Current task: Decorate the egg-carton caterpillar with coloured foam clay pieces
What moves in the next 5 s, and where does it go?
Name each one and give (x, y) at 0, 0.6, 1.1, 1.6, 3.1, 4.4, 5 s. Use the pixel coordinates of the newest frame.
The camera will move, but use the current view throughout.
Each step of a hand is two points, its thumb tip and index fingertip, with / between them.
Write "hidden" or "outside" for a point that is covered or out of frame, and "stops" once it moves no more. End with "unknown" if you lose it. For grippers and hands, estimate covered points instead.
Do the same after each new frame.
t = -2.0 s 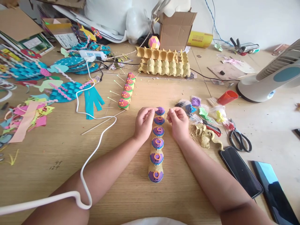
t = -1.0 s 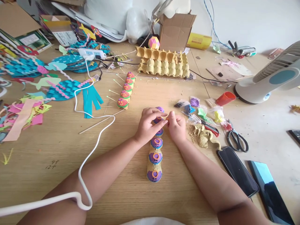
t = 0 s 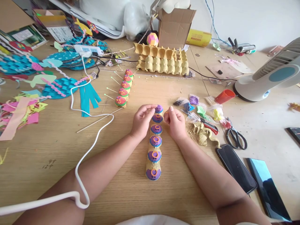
thin orange foam clay strip: (168, 111) (166, 112) (167, 111) (160, 112) (158, 110) (164, 113) (160, 111)
left hand: (154, 109)/(156, 107) (153, 109)/(155, 108) (154, 109)/(156, 109) (155, 110)/(159, 108) (152, 106)/(159, 111) (159, 112)/(159, 112) (158, 110)/(157, 111)
right hand: (169, 106)/(166, 119) (168, 105)/(165, 115) (170, 105)/(165, 117) (163, 108)/(162, 115) (163, 110)/(162, 115) (168, 109)/(159, 120) (161, 112)/(160, 111)

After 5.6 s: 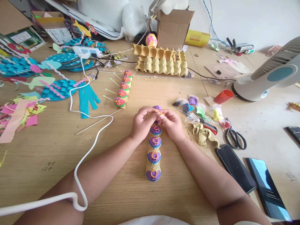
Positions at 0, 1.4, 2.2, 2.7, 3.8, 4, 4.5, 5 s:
purple and blue egg-carton caterpillar: (155, 144) (155, 144) (155, 144) (155, 144) (155, 144) (155, 144) (155, 144) (155, 154)
left hand: (158, 113)/(157, 112) (158, 112)/(157, 113) (156, 110)/(158, 113) (151, 106)/(154, 109) (157, 110)/(156, 110) (156, 110)/(156, 110) (150, 108)/(153, 102) (151, 110)/(154, 105)
right hand: (159, 114)/(158, 115) (159, 113)/(161, 115) (164, 109)/(163, 119) (165, 109)/(164, 114) (159, 112)/(159, 115) (161, 111)/(159, 117) (166, 107)/(163, 112) (163, 109)/(162, 112)

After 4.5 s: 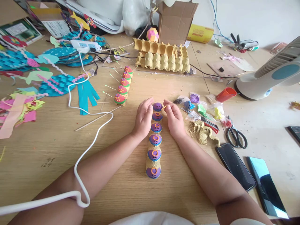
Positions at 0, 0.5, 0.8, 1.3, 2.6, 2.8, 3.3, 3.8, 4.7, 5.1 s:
purple and blue egg-carton caterpillar: (156, 141) (156, 151) stops
thin orange foam clay strip: (164, 108) (162, 109) (160, 107) (158, 109) (156, 108) (154, 108) (154, 107) (153, 107) (159, 109) (164, 110)
left hand: (151, 106)/(154, 99) (152, 107)/(155, 103) (154, 106)/(155, 109) (158, 109)/(154, 104) (160, 109)/(154, 102) (159, 109)/(155, 102) (158, 108)/(155, 104) (157, 108)/(155, 104) (154, 106)/(158, 107) (160, 110)/(158, 108)
right hand: (167, 105)/(163, 109) (165, 106)/(163, 109) (162, 109)/(161, 112) (159, 111)/(159, 113) (173, 112)/(174, 107) (173, 112)/(173, 107) (174, 107)/(171, 102) (171, 108)/(168, 102) (164, 106)/(163, 111) (167, 105)/(163, 112)

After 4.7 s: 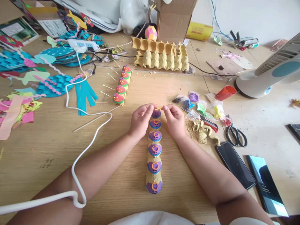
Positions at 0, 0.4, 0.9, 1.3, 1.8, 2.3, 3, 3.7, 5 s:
left hand: (153, 105)/(156, 106) (158, 109)/(157, 107) (156, 107)/(156, 106) (157, 108)/(156, 107) (154, 104)/(153, 108) (154, 105)/(153, 103) (155, 105)/(152, 103) (154, 108)/(156, 106) (153, 108)/(154, 107)
right hand: (163, 105)/(162, 110) (166, 104)/(162, 111) (162, 107)/(163, 109) (161, 106)/(162, 107) (161, 107)/(158, 109) (158, 108)/(160, 109) (161, 105)/(159, 108) (160, 109)/(156, 109) (157, 109)/(156, 110)

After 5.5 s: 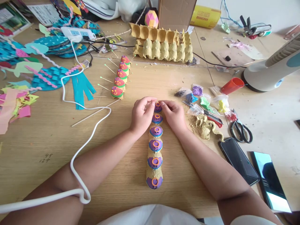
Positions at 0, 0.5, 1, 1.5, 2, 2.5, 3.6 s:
left hand: (153, 102)/(156, 100) (151, 97)/(155, 99) (151, 98)/(157, 100) (148, 99)/(157, 98) (146, 96)/(151, 93) (147, 97)/(152, 93) (150, 97)/(151, 93)
right hand: (161, 102)/(156, 103) (163, 98)/(158, 108) (164, 98)/(158, 101) (172, 103)/(169, 96) (173, 109)/(174, 97) (176, 105)/(182, 94) (209, 105)/(208, 101)

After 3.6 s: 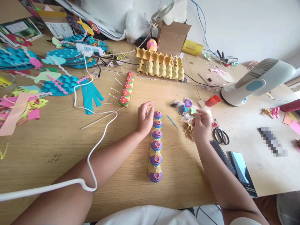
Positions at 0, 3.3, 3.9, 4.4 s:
right hand: (196, 115)/(196, 112) (223, 146)/(204, 135) (185, 110)/(187, 106) (184, 109)/(185, 111)

